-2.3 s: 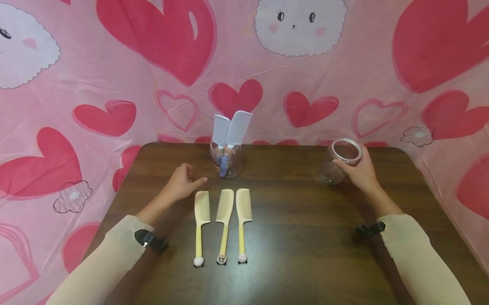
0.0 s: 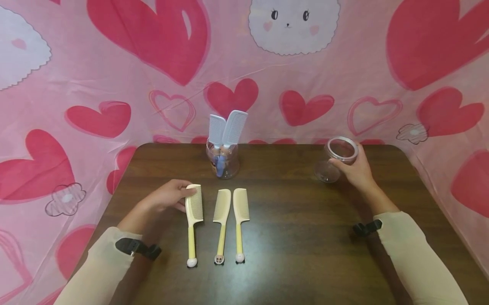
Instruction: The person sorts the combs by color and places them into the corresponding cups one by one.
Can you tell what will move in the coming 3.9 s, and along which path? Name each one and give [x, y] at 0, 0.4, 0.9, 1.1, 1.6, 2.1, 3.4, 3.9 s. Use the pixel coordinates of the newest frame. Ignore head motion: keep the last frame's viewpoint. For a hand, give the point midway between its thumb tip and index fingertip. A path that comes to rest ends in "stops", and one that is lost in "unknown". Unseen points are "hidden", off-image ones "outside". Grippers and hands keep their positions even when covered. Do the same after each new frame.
yellow comb: [191, 224] [191, 217] [205, 185] [216, 171] [250, 143] [282, 123] [334, 137] [334, 145]
left hand: [195, 194] [192, 186] [190, 153] [198, 138] [231, 110] [264, 90] [327, 107] [330, 116]

